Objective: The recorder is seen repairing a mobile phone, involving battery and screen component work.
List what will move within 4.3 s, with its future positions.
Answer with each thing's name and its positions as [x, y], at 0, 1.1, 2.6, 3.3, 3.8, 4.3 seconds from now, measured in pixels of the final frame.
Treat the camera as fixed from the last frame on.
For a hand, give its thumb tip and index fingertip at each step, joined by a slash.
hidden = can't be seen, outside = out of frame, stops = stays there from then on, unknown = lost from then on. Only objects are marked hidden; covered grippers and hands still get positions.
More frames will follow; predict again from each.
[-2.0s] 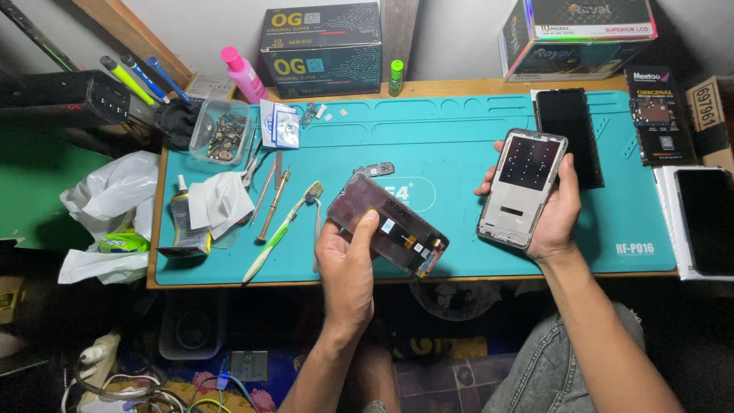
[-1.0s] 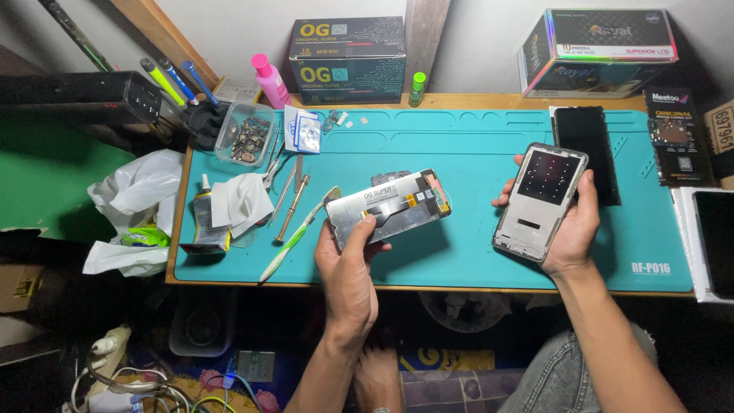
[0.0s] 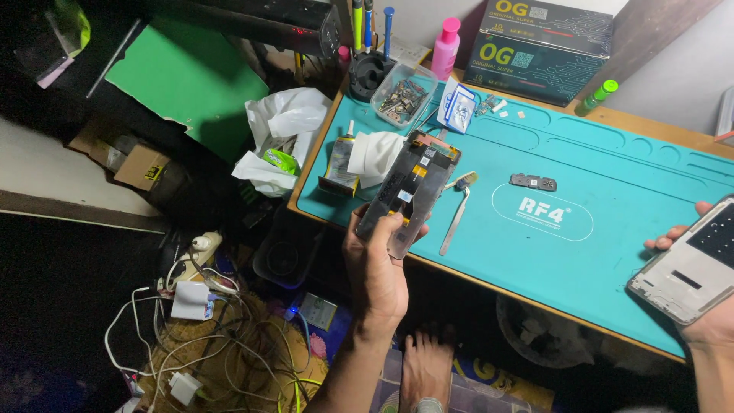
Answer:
phone LCD panel with flex cable: [411, 193] [426, 195] [669, 300] outside outside outside
silver phone chassis with black patch: [696, 266] [715, 267] [674, 225] outside [638, 199] [579, 167]
left hand: [396, 213]/[391, 199] [399, 210]/[402, 198] [669, 259]/[671, 278] outside/[733, 257] unknown
right hand: outside/[697, 227] outside/[706, 231] outside/[690, 270] outside outside outside

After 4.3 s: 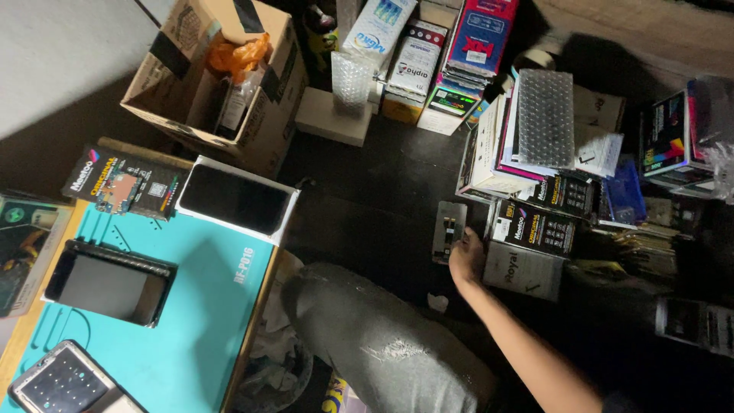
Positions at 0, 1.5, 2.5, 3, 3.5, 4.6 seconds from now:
silver phone chassis with black patch: [76, 388] outside outside outside outside outside
left hand: [10, 383]/[3, 350] outside outside outside outside outside
right hand: [461, 240]/[464, 228] outside outside outside outside outside

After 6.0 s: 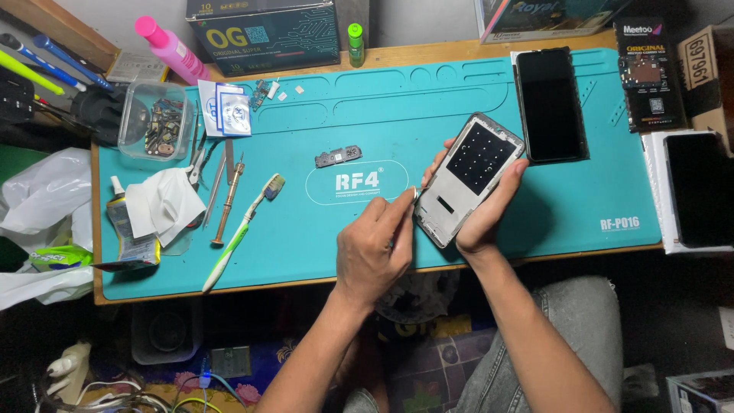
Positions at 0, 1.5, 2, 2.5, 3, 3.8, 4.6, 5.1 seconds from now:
silver phone chassis with black patch: [469, 179] [487, 167] [478, 173] [478, 171] [478, 171] [478, 173] [558, 150] [530, 161]
curved metal tweezers: [411, 202] [402, 209] [430, 173] [432, 173] [431, 173] [448, 152] [404, 223] [399, 227]
left hand: [409, 214]/[413, 191] [418, 200]/[417, 184] [449, 164]/[450, 145] [453, 160]/[454, 142] [451, 164]/[452, 145] [445, 176]/[453, 139] [414, 225]/[414, 205] [411, 233]/[409, 213]
right hand: [535, 163]/[453, 147] [562, 146]/[467, 132] [542, 148]/[474, 120] [538, 151]/[474, 124] [538, 152]/[472, 124] [536, 152]/[463, 135] [643, 150]/[541, 117] [613, 150]/[514, 121]

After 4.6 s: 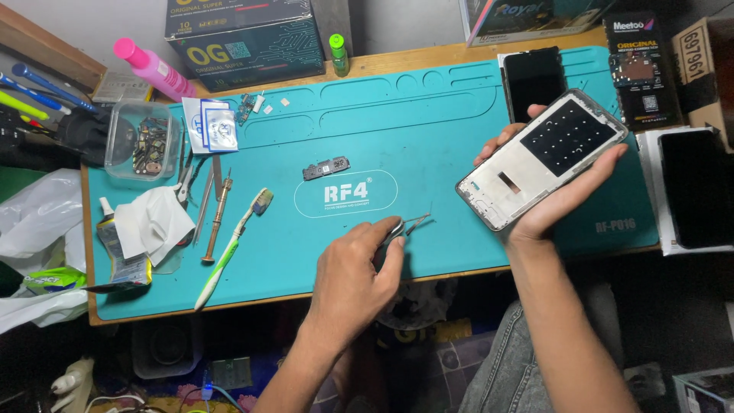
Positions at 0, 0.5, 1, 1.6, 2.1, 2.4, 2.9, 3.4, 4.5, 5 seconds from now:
silver phone chassis with black patch: [541, 159] [514, 171] [456, 178] [448, 133] [499, 147] [494, 150] [490, 150] [481, 154] [516, 142] [458, 170]
curved metal tweezers: [392, 235] [388, 240] [363, 191] [351, 168] [382, 203] [399, 210] [402, 203] [418, 196] [399, 231] [400, 189]
left hand: [398, 241]/[398, 219] [395, 248]/[393, 227] [394, 186]/[386, 171] [376, 168]/[383, 160] [385, 192]/[403, 185] [414, 202]/[412, 193] [414, 199]/[415, 181] [412, 213]/[415, 184] [398, 236]/[399, 225] [412, 180]/[412, 158]
right hand: [627, 158]/[524, 126] [596, 159]/[496, 131] [529, 128]/[428, 129] [571, 166]/[458, 113] [587, 141]/[476, 98] [569, 134]/[464, 103] [564, 135]/[463, 104] [550, 130]/[451, 115] [584, 119]/[482, 107] [520, 135]/[447, 110]

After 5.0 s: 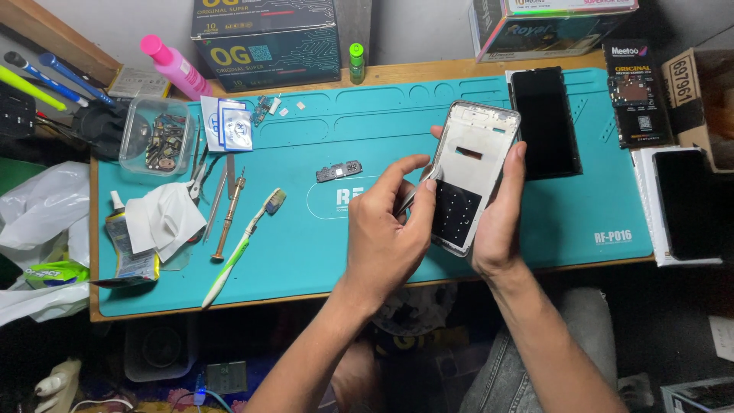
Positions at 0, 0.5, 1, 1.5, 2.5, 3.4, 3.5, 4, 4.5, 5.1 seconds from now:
silver phone chassis with black patch: [470, 177] [460, 180] [454, 183] [533, 150] [499, 176] [513, 175] [504, 179] [472, 178] [454, 199] [482, 185]
curved metal tweezers: [416, 193] [411, 189] [423, 168] [427, 221] [402, 230] [412, 229] [412, 224] [388, 213] [355, 178] [381, 199]
thin adhesive strip scraps: hidden hidden hidden [440, 205] [429, 218] [423, 228] stops
left hand: [429, 185]/[429, 164] [422, 179]/[426, 162] [417, 184]/[419, 161] [426, 224]/[427, 202] [408, 231]/[410, 228] [406, 238]/[422, 198] [402, 233]/[417, 194] [414, 205]/[408, 197] [382, 179]/[393, 177] [402, 201]/[415, 206]
right hand: [532, 145]/[461, 120] [515, 158]/[451, 126] [499, 159]/[436, 140] [590, 125]/[503, 111] [556, 137]/[464, 132] [567, 147]/[481, 132] [555, 152]/[474, 136] [517, 149]/[445, 144] [526, 151]/[441, 164] [464, 201]/[506, 140]

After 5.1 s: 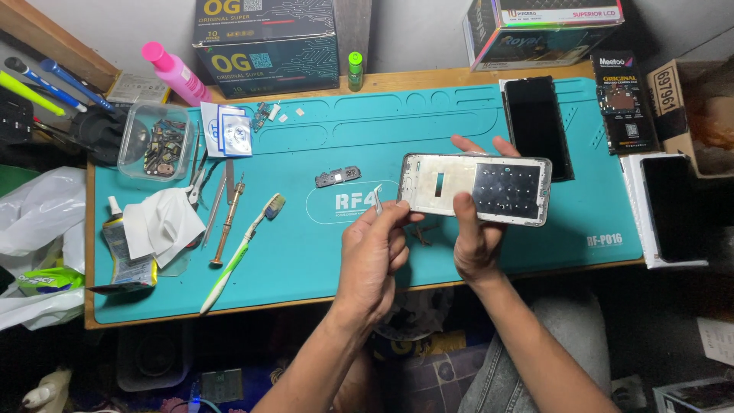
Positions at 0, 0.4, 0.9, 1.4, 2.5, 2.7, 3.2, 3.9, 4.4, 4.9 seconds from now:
silver phone chassis with black patch: [476, 189] [474, 184] [511, 181] [511, 180] [511, 180] [511, 179] [508, 181] [506, 179] [465, 213] [459, 210]
curved metal tweezers: [377, 203] [368, 223] [402, 221] [420, 221] [404, 227] [395, 228] [391, 245] [410, 280] [379, 253] [374, 247]
thin adhesive strip scraps: [419, 235] [419, 235] [430, 232] [443, 232] [430, 232] [423, 235] [414, 261] hidden hidden hidden
left hand: [399, 205]/[411, 210] [378, 214]/[381, 205] [403, 230]/[408, 210] [421, 232]/[419, 223] [411, 233]/[400, 229] [396, 235]/[391, 232] [391, 257]/[383, 253] [419, 292]/[416, 284] [387, 247]/[386, 245] [381, 242]/[377, 240]
right hand: [459, 204]/[499, 145] [456, 184]/[476, 149] [496, 174]/[523, 146] [496, 175]/[523, 149] [494, 174]/[521, 149] [493, 174]/[521, 149] [492, 175]/[517, 150] [488, 178]/[513, 149] [452, 216]/[463, 183] [451, 217]/[461, 180]

